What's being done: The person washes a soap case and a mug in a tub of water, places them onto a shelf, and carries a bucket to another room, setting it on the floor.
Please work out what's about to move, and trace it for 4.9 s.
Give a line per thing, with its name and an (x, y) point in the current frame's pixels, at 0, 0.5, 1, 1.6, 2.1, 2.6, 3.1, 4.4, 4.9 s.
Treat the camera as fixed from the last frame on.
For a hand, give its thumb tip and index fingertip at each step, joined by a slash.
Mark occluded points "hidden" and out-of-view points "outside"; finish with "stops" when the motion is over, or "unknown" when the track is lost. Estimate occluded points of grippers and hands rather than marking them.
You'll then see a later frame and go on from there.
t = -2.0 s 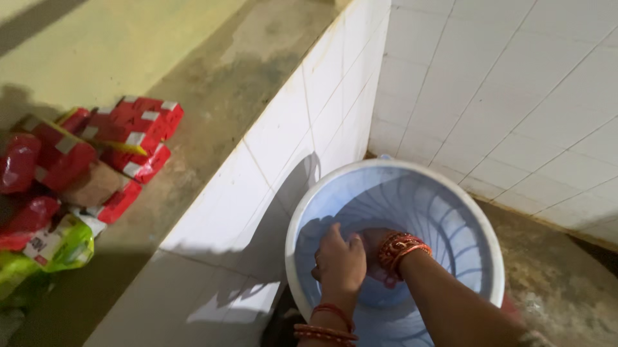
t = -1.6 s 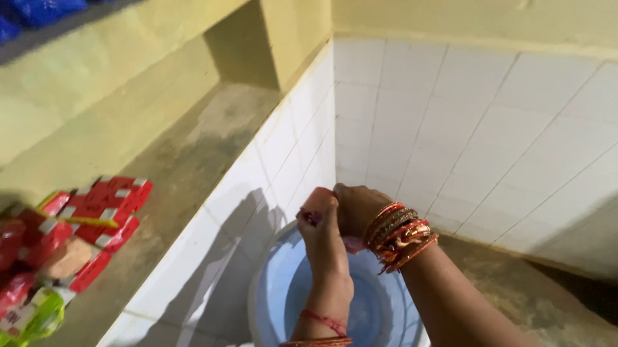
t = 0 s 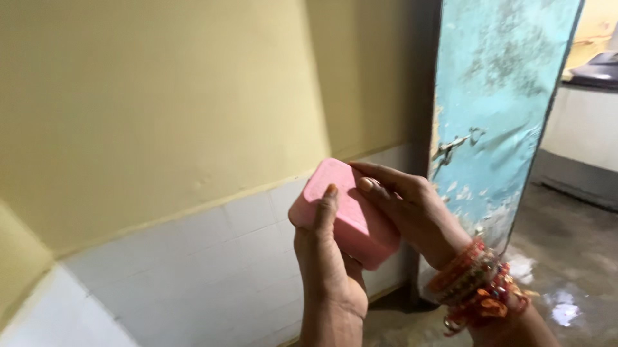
pink soap case lid: (345, 212) (454, 166) (517, 125) outside outside hidden hidden hidden hidden
left hand: (322, 188)/(322, 186) (438, 138)/(435, 141) (502, 100)/(507, 110) outside outside unknown
right hand: (362, 184)/(352, 170) (491, 145)/(475, 140) (551, 119)/(551, 100) outside outside unknown

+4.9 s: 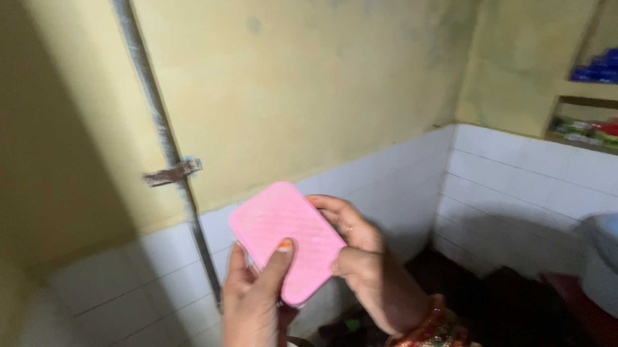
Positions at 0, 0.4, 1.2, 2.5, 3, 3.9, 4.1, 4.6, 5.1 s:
pink soap case lid: (288, 241) (247, 284) outside outside outside outside outside outside outside
left hand: (280, 245)/(263, 225) (253, 292)/(227, 261) outside/(228, 339) outside outside outside outside outside outside
right hand: (335, 265)/(305, 206) (285, 320)/(268, 259) (267, 343)/(258, 326) outside outside outside outside outside outside

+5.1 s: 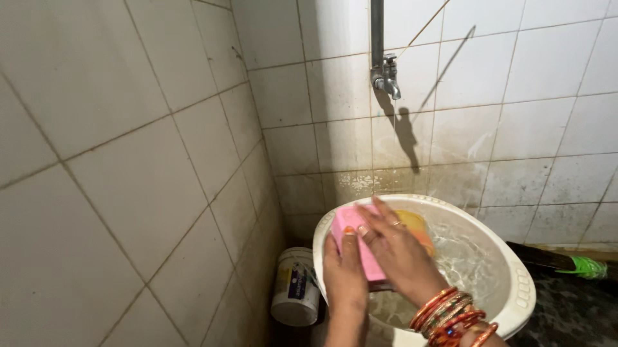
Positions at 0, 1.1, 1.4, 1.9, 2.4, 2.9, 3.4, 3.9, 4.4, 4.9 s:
pink soap case lid: (360, 241) (360, 228) (348, 233) (358, 228) (342, 227) (338, 229) (345, 218) (333, 239) (328, 257) (335, 269)
pink soap case base with star holes: hidden (375, 220) (352, 208) (373, 220) (350, 216) (346, 215) hidden hidden hidden hidden
left hand: (346, 233)/(348, 229) (368, 209)/(321, 213) (345, 214)/(328, 209) (355, 214)/(345, 197) (330, 212)/(348, 203) (333, 215)/(347, 205) (314, 220)/(312, 213) (301, 233)/(324, 235) (315, 244)/(307, 249) (324, 257)/(313, 254)
right hand: (360, 237)/(356, 212) (384, 197)/(361, 200) (357, 218)/(350, 226) (366, 223)/(353, 195) (344, 237)/(353, 202) (350, 231)/(347, 200) (360, 217)/(347, 231) (400, 234)/(392, 231) (427, 249)/(413, 242) (416, 254)/(415, 251)

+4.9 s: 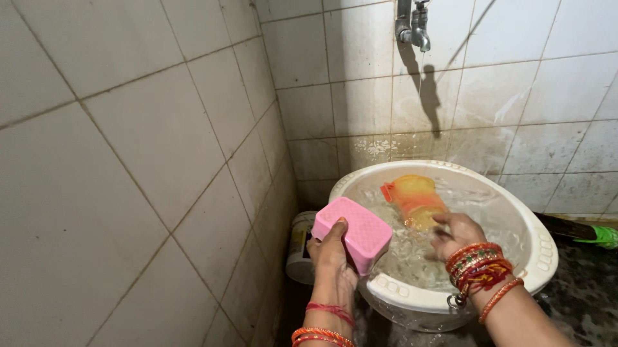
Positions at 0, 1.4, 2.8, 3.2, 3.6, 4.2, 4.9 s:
pink soap case lid: (352, 231) (366, 208) (382, 208) (372, 209) (393, 198) (357, 167) (323, 178)
pink soap case base with star holes: hidden hidden (403, 216) (407, 209) (420, 199) (390, 167) (357, 166)
left hand: (342, 219)/(330, 217) (361, 202)/(328, 212) (375, 185)/(388, 171) (362, 178)/(384, 164) (443, 233)/(389, 172) (393, 175)/(356, 149) (367, 169)/(322, 151)
right hand: (436, 217)/(434, 214) (375, 200)/(378, 180) (386, 165)/(376, 147) (370, 180)/(393, 155) (384, 179)/(387, 157) (381, 177)/(391, 148) (378, 167)/(374, 159)

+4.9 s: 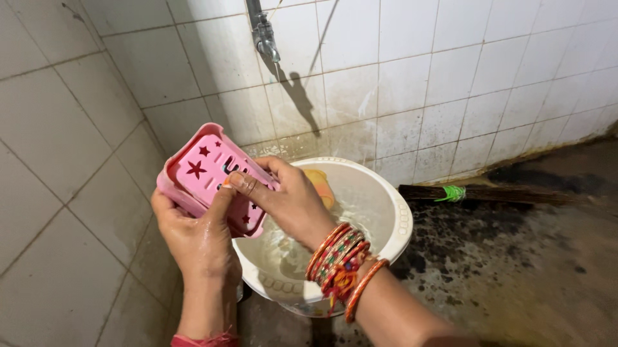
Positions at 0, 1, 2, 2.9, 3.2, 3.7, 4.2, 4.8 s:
pink soap case lid: (183, 196) (248, 210) (201, 212) (221, 202) (221, 202) (233, 197) (241, 209) (306, 141)
pink soap case base with star holes: (220, 178) (223, 190) (201, 191) (230, 244) (212, 229) (214, 215) (229, 224) (235, 226)
left hand: (229, 181)/(182, 168) (215, 186)/(221, 181) (184, 178)/(156, 186) (169, 200)/(195, 185) (182, 208)/(212, 182) (194, 209)/(235, 183) (200, 208)/(243, 187) (199, 226)/(234, 208)
right hand: (235, 178)/(241, 167) (255, 173)/(250, 154) (237, 186)/(226, 202) (276, 180)/(248, 196) (228, 214)/(240, 174) (227, 225)/(244, 177) (238, 224)/(244, 182) (314, 136)/(306, 137)

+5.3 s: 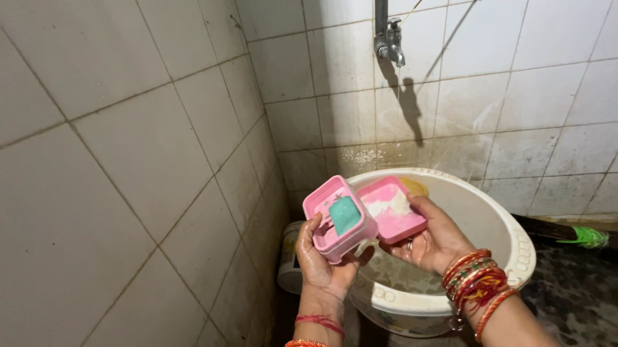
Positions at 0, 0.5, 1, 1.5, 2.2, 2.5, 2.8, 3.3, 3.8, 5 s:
pink soap case lid: (390, 209) (380, 231) (380, 237) (364, 218) (375, 218) (375, 209) (364, 217) (371, 219) (361, 250) (363, 266)
pink soap case base with star holes: (339, 219) (344, 238) (344, 240) (331, 235) (338, 228) (334, 223) (325, 222) (330, 225) (321, 232) (329, 242)
teal soap bar: (345, 215) (353, 238) (354, 240) (340, 235) (347, 230) (343, 229) (333, 224) (335, 221) (331, 231) (342, 245)
left hand: (314, 217)/(334, 205) (322, 231)/(342, 222) (323, 232)/(352, 228) (312, 228)/(339, 222) (322, 219)/(342, 215) (319, 218)/(339, 216) (307, 219)/(324, 214) (312, 222)/(331, 215) (303, 217)/(321, 216) (330, 230)/(340, 229)
right hand: (411, 196)/(391, 204) (405, 220)/(392, 227) (413, 204)/(396, 198) (366, 269)/(355, 217) (364, 262)/(365, 243) (360, 253)/(353, 234) (376, 245)/(379, 237) (379, 208)/(369, 215) (453, 247)/(445, 248) (376, 198)/(352, 198)

